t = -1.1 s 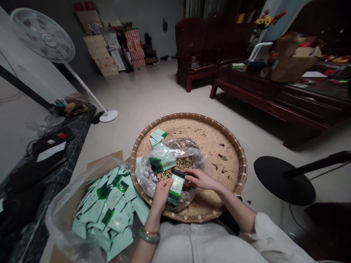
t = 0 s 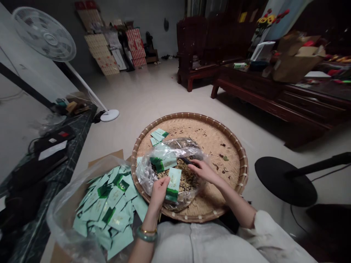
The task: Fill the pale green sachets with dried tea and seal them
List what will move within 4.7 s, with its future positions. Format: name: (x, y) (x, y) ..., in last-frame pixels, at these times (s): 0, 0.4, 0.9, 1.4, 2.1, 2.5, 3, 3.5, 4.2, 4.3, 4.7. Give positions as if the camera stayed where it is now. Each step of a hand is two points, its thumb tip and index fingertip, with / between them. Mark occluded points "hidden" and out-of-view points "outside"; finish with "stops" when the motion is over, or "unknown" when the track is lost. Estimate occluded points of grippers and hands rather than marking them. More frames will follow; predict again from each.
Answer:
black handheld heat sealer: (192, 166) (191, 169) (191, 174) (188, 172) (192, 168) stops
pale green sachet: hidden hidden hidden hidden (173, 173) (175, 177) (176, 174) (177, 178) (172, 181) (167, 179) (157, 179)
left hand: (172, 177)/(174, 181) (172, 178)/(175, 182) (170, 179)/(172, 184) (135, 176)/(136, 171) (167, 176)/(166, 175) (171, 181)/(169, 179) (169, 179)/(168, 178) (166, 177)/(167, 174) (171, 185)/(171, 173) (168, 183)/(165, 172) (164, 182)/(157, 172)
right hand: (187, 166)/(187, 165) (186, 168)/(185, 162) (193, 171)/(191, 173) (186, 174)/(186, 175) (181, 169)/(179, 158) (183, 169)/(180, 166) (177, 178)/(177, 177) (180, 178)/(176, 178) (182, 170)/(177, 179) (185, 167)/(178, 171) (172, 187)/(167, 169)

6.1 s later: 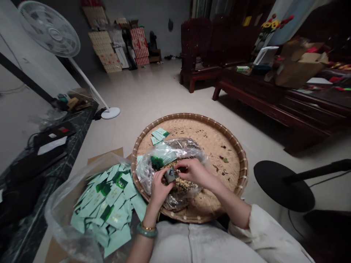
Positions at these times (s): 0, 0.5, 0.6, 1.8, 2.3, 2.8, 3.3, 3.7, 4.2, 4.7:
pale green sachet: (170, 176) (169, 177) (169, 177) (162, 178) (166, 179) (168, 180) (173, 180) (171, 178) (178, 179) (177, 178)
left hand: (172, 180)/(169, 169) (172, 180)/(169, 170) (172, 181)/(169, 170) (167, 179)/(163, 169) (170, 179)/(167, 170) (173, 180)/(169, 171) (174, 182)/(172, 171) (173, 182)/(170, 170) (177, 188)/(175, 179) (182, 189)/(179, 180)
right hand: (178, 174)/(172, 171) (176, 173)/(168, 168) (178, 168)/(172, 164) (179, 172)/(176, 171) (176, 175)/(171, 170) (174, 180)/(172, 181) (175, 175)/(170, 173) (177, 182)/(175, 181) (181, 174)/(186, 177) (181, 175)/(185, 178)

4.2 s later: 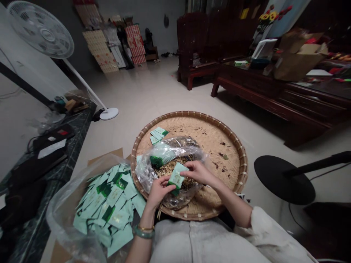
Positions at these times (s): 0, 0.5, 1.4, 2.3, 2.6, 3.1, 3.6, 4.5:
black handheld heat sealer: (192, 165) (192, 165) (192, 165) (192, 167) (194, 172) (185, 173) stops
pale green sachet: (177, 178) (176, 177) (177, 184) (173, 181) (170, 181) (175, 186) stops
left hand: (176, 187)/(174, 178) (181, 188)/(178, 179) (179, 176)/(179, 176) (180, 181)/(178, 177) (178, 182)/(176, 178) (183, 186)/(181, 184) (175, 175)/(179, 181) (175, 176)/(179, 183)
right hand: (180, 173)/(185, 176) (180, 174)/(184, 177) (178, 175)/(181, 176) (189, 170)/(185, 156) (189, 170)/(186, 157) (184, 175)/(178, 165) (184, 173)/(180, 164) (183, 174)/(182, 165)

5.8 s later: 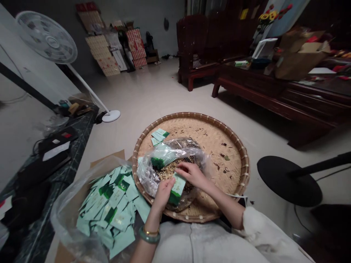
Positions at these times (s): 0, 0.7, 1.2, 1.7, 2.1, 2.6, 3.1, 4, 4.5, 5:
pale green sachet: hidden (163, 159) (162, 159) (175, 181) (175, 182) (177, 181) (177, 184) (175, 180) (178, 182) (179, 182)
left hand: (175, 178)/(178, 186) (154, 171)/(153, 165) (157, 170)/(162, 165) (173, 181)/(171, 174) (175, 182)/(173, 176) (176, 182)/(175, 178) (177, 183)/(176, 180) (171, 180)/(170, 178) (169, 179)/(173, 177) (176, 187)/(179, 172)
right hand: (178, 169)/(178, 169) (179, 168)/(179, 174) (178, 171)/(177, 174) (178, 177)/(176, 165) (182, 175)/(176, 166) (182, 175)/(179, 166) (183, 176)/(177, 169) (184, 173)/(182, 175) (177, 184)/(175, 184) (178, 176)/(175, 184)

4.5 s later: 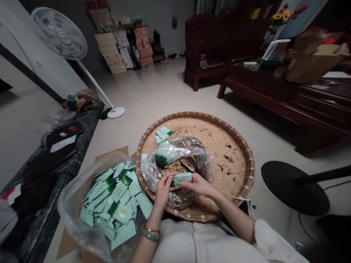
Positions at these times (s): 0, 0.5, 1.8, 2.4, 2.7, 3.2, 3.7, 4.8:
pale green sachet: (182, 180) (182, 180) (167, 174) (166, 173) (164, 173) (163, 173) (162, 172) (171, 173)
left hand: (173, 176)/(176, 175) (179, 185)/(182, 171) (170, 177)/(165, 167) (169, 176)/(163, 167) (168, 175)/(161, 167) (167, 175)/(161, 167) (166, 175)/(159, 166) (172, 178)/(169, 167)
right hand: (180, 182)/(178, 182) (181, 174)/(178, 182) (182, 200)/(173, 181) (187, 199)/(177, 174) (180, 182)/(175, 166) (178, 180)/(173, 161) (174, 184)/(166, 170) (184, 167)/(181, 165)

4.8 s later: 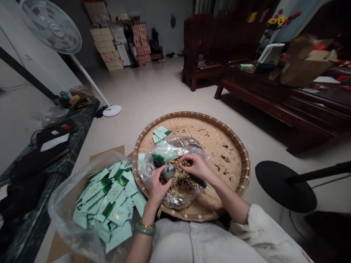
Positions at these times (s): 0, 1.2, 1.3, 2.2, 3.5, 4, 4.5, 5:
pale green sachet: (168, 173) (166, 176) (159, 175) (160, 174) (169, 173) (170, 173) (176, 179) (176, 182)
left hand: (169, 178)/(166, 167) (169, 179)/(163, 168) (165, 176)/(158, 166) (164, 175)/(158, 165) (169, 176)/(166, 165) (171, 176)/(165, 164) (174, 176)/(174, 174) (179, 176)/(179, 175)
right hand: (182, 167)/(179, 165) (179, 183)/(174, 173) (177, 185)/(172, 169) (176, 173)/(172, 172) (175, 170)/(171, 170) (175, 174)/(172, 169) (179, 168)/(177, 163) (177, 171)/(179, 173)

